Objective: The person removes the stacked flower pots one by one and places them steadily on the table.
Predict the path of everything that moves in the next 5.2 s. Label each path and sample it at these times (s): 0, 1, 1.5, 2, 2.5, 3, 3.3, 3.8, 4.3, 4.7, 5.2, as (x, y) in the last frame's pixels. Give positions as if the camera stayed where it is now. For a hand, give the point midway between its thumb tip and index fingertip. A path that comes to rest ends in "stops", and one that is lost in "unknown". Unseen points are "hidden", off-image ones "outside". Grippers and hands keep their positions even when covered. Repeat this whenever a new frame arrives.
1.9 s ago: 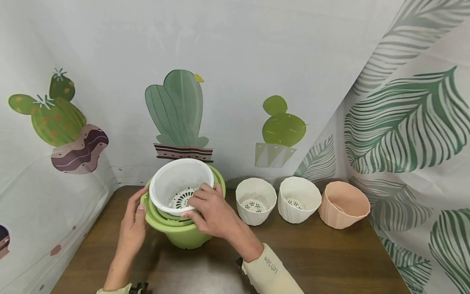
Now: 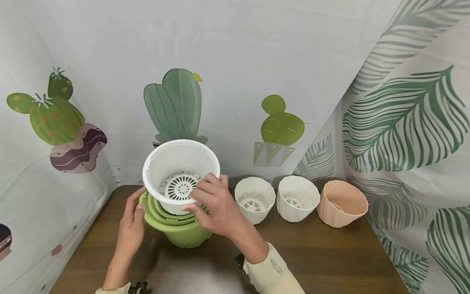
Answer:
white round plastic flower pot: (181, 176) (189, 177) (199, 186) (208, 200) (219, 217) (227, 229) (229, 235) (243, 241) (246, 249) (243, 252) (243, 253)
right hand: (187, 207) (198, 217) (208, 232) (219, 251) (232, 267) (240, 276) (243, 281) (259, 282) (271, 290) (269, 288) (262, 291)

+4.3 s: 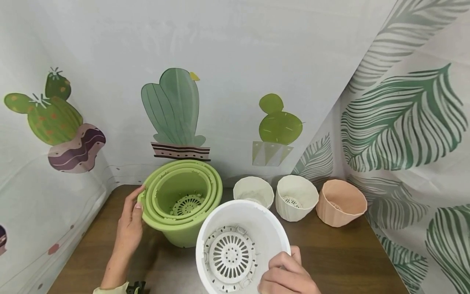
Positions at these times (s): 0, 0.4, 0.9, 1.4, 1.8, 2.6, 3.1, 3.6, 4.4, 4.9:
right hand: (267, 290) (266, 288) (258, 290) (252, 289) (253, 288) (251, 284) (252, 282) (248, 281) (245, 277) (247, 267)

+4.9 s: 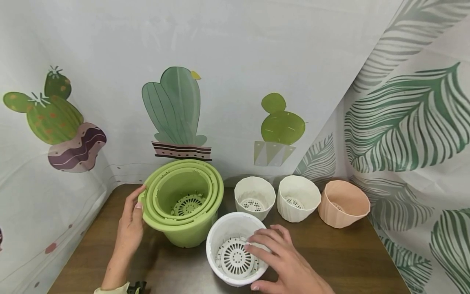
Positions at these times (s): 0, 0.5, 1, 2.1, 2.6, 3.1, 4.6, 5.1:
right hand: (248, 269) (245, 260) (236, 251) (212, 229) (204, 221) (199, 219) (196, 221) (200, 222)

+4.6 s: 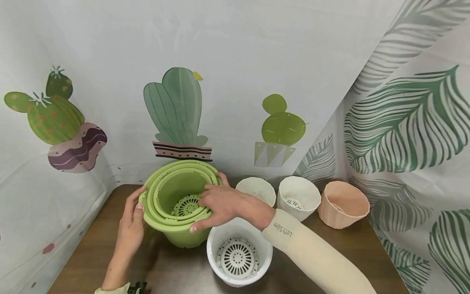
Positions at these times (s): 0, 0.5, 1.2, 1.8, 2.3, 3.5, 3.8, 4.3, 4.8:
small green plastic flower pot: (184, 194) (183, 195) (184, 195) (186, 192) (186, 190) (184, 187) (183, 185) (184, 182) (185, 179)
right hand: (197, 221) (200, 222) (201, 222) (202, 215) (202, 212) (200, 206) (199, 205) (201, 202) (203, 200)

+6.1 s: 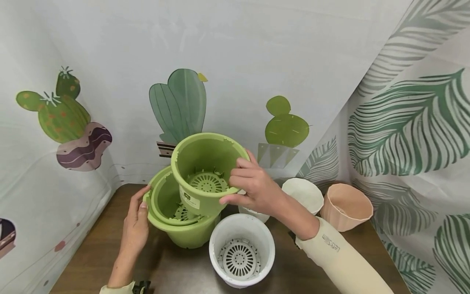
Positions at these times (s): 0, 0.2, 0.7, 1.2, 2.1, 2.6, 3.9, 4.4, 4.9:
small green plastic flower pot: (209, 173) (215, 175) (229, 175) (245, 181) (274, 193) (289, 198) (311, 214) (318, 222) (319, 230)
right hand: (233, 198) (237, 203) (254, 208) (267, 218) (294, 236) (307, 242) (326, 259) (333, 267) (333, 274)

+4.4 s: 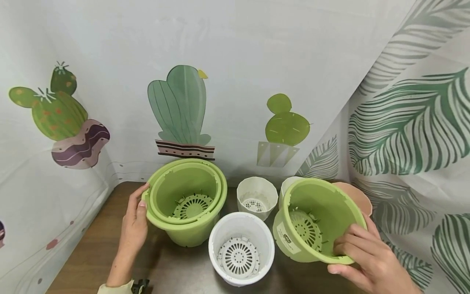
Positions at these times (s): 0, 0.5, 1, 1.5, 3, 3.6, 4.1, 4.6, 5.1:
small green plastic flower pot: (319, 221) (320, 229) (318, 237) (314, 243) (309, 248) stops
right hand: (334, 267) (334, 274) (330, 281) (325, 286) (317, 286) (313, 283) (308, 270) (306, 265) (302, 258)

